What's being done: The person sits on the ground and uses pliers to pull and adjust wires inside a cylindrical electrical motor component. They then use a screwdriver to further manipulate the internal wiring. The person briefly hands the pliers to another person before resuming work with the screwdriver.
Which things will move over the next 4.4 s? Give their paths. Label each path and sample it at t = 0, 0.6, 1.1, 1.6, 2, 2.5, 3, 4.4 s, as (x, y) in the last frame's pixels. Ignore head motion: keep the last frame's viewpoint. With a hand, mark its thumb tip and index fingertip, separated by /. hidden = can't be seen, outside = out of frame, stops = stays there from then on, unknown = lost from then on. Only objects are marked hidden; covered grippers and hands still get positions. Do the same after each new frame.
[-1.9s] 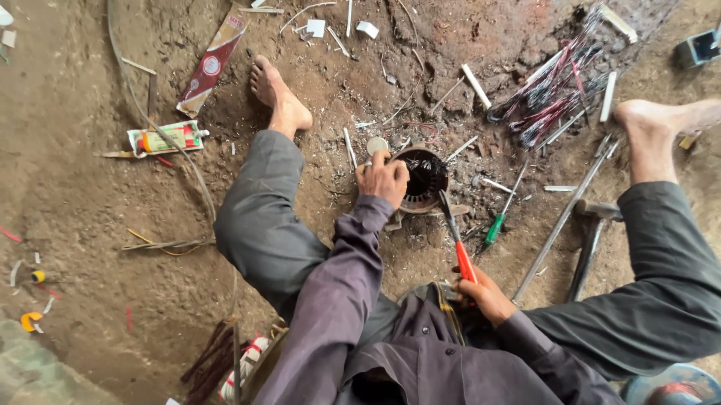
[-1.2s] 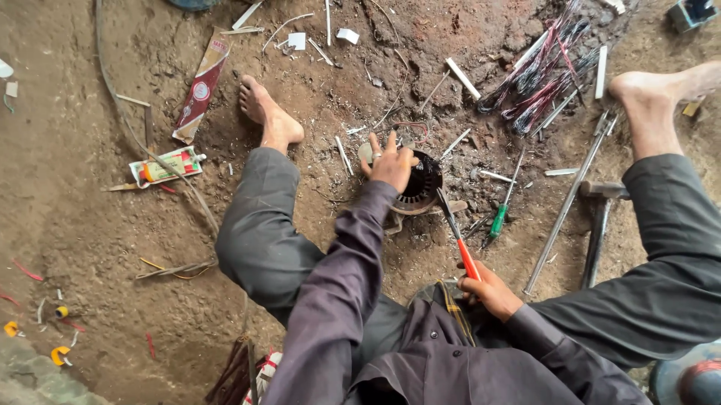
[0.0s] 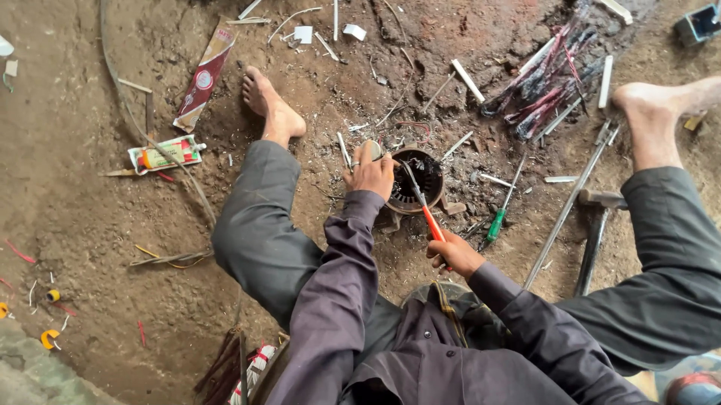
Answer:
red-handled pliers: (426, 210) (426, 201) (434, 215) (473, 242) stops
left hand: (386, 155)/(395, 167) (386, 153)/(392, 163) (375, 149)/(387, 157) (395, 151)/(401, 161) (391, 147)/(401, 159) (410, 134)/(408, 152) (401, 148)/(407, 152) (400, 166)/(408, 157)
right hand: (431, 248)/(429, 242) (436, 235)/(435, 234) (440, 257)/(437, 245) (473, 284)/(469, 271) (478, 283)/(473, 270) stops

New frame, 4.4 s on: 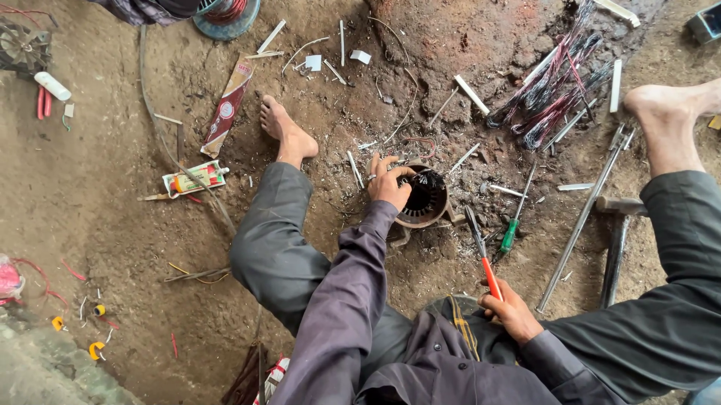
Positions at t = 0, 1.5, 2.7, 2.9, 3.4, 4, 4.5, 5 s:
red-handled pliers: (483, 258) (481, 249) (582, 184) (532, 181) (380, 131) (422, 12) hidden hidden
cylindrical electric motor housing: (420, 196) (418, 195) (409, 195) (405, 192) (406, 196) (402, 194) (406, 199) (407, 214)
left hand: (404, 187)/(411, 178) (404, 168)/(399, 173) (386, 183)/(381, 167) (381, 181)/(377, 166) (384, 177)/(374, 161) (343, 182)/(357, 174) (382, 221)/(384, 226) (361, 219)/(368, 219)
right hand: (483, 299)/(482, 282) (475, 286)/(473, 269) (560, 208)/(557, 211) (521, 201)/(516, 203) (375, 142)/(374, 149) (441, 63)/(440, 71) (374, 169)/(385, 165) (396, 193)/(394, 186)

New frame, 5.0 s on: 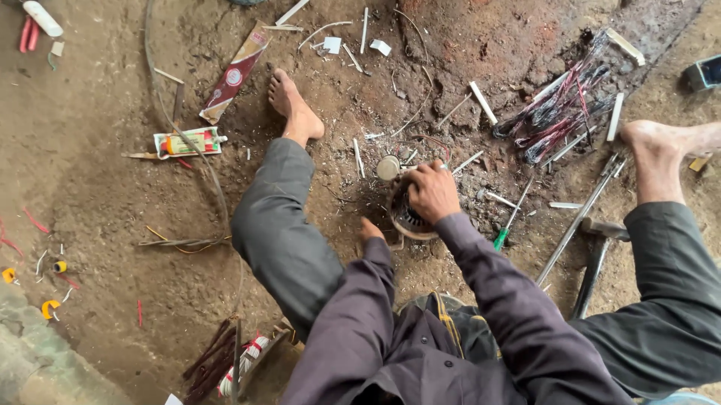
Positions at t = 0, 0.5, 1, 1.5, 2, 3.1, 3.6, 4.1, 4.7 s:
cylindrical electric motor housing: (416, 209) (424, 220) (437, 252) (433, 264) (436, 249) (440, 183) (481, 170) (483, 179) (477, 175)
green-handled screwdriver: (510, 222) (510, 222) (510, 222) (510, 222) (510, 222) (510, 222) (510, 222) (595, 200) (485, 181)
left hand: (367, 207)/(372, 209) (374, 163)/(391, 173) (386, 169)/(408, 176) (416, 185)/(434, 227) (460, 225)/(433, 219) (406, 160)/(422, 164) (428, 162)/(436, 164) (460, 181)/(457, 169) (476, 197)/(470, 180)
right hand: (413, 186)/(410, 180) (436, 246)/(427, 220) (429, 253)/(437, 229) (459, 213)/(465, 189) (697, 131)/(697, 118) (488, 268)/(490, 261) (535, 243)/(550, 242) (519, 238)/(538, 242) (567, 235)/(564, 214)

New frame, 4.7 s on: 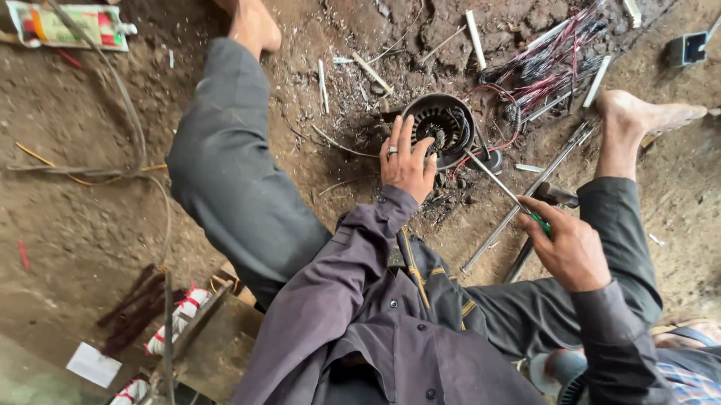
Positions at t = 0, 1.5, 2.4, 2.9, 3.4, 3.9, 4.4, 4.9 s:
cylindrical electric motor housing: (437, 132) (451, 137) (447, 136) (446, 140) (445, 143) stops
green-handled screwdriver: (514, 198) (495, 199) (538, 181) (543, 110) (519, 92) (505, 87) (534, 73) (485, 103)
left hand: (431, 158)/(428, 137) (418, 148)/(408, 112) (411, 148)/(402, 111) (411, 149)/(401, 117) (412, 130)/(398, 110) (412, 133)/(410, 116) stops
right hand: (521, 216)/(521, 192) (502, 223)/(508, 201) (548, 197)/(554, 194) (546, 114)/(554, 105) (525, 74)/(562, 70) (516, 60)/(549, 55) (565, 2)/(571, 13) outside/(470, 5)

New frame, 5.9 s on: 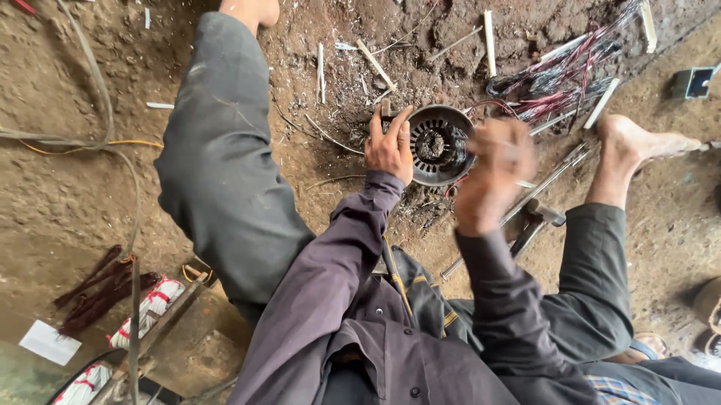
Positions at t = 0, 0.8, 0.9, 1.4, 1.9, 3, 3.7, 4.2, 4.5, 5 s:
cylindrical electric motor housing: (437, 145) (448, 138) (450, 144) (450, 139) (447, 140) (448, 141) (452, 135) (453, 135) (454, 132) (455, 129)
green-handled screwdriver: (479, 146) (573, 112) (631, 149) (546, 177) hidden (562, 265) (578, 158) (569, 148) (564, 150) (557, 135)
left hand: (403, 125)/(406, 109) (470, 162)/(417, 110) (472, 158)/(419, 105) (465, 149)/(428, 103) (454, 158)/(429, 100) (449, 125)/(426, 89) (458, 135)/(423, 90) (460, 135)/(425, 90) (460, 134)/(427, 88) (476, 152)/(426, 88)
right hand: (502, 132)/(496, 141) (624, 92)/(615, 84) outside/(701, 139) (638, 195)/(612, 197) (478, 103)/(460, 124) (649, 286)/(608, 302) (696, 167)/(646, 185) (687, 150)/(635, 163) (668, 150)/(625, 154) (541, 64)/(525, 74)

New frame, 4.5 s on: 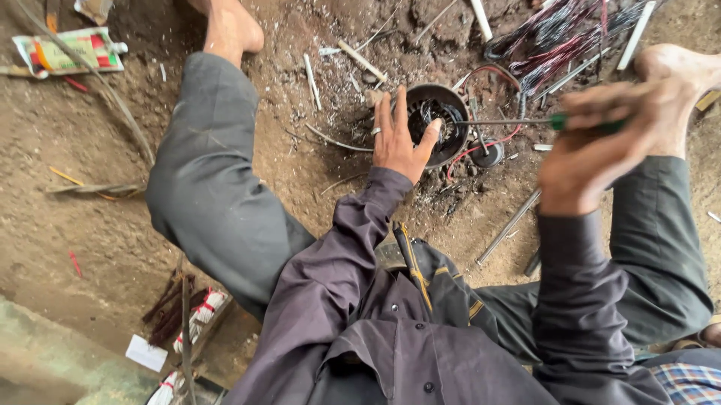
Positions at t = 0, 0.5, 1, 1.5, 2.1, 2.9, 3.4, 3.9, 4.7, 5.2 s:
cylindrical electric motor housing: (433, 125) (429, 122) (431, 120) (429, 122) (428, 122) (426, 124) (431, 129) (421, 109) (420, 86) (410, 93)
green-handled screwdriver: (546, 121) (527, 108) (506, 93) (507, 112) (576, 144) hidden hidden (571, 186) stops
left hand: (438, 126)/(397, 87) (458, 141)/(390, 89) (444, 130)/(393, 86) (431, 128)/(394, 86) (433, 129)/(395, 83) (429, 110)/(404, 98) (405, 122)/(399, 111) (444, 88)/(425, 84) (444, 91)/(429, 96) (412, 69)/(409, 87)
right hand: (659, 100)/(614, 113) (465, 45)/(458, 57) (553, 39)/(536, 65) (590, 84)/(564, 114) (697, 125)/(659, 156) (554, 196)/(545, 210) (555, 192)/(587, 191) (525, 174)/(540, 165) (525, 163)/(531, 155) (517, 163)/(520, 156)

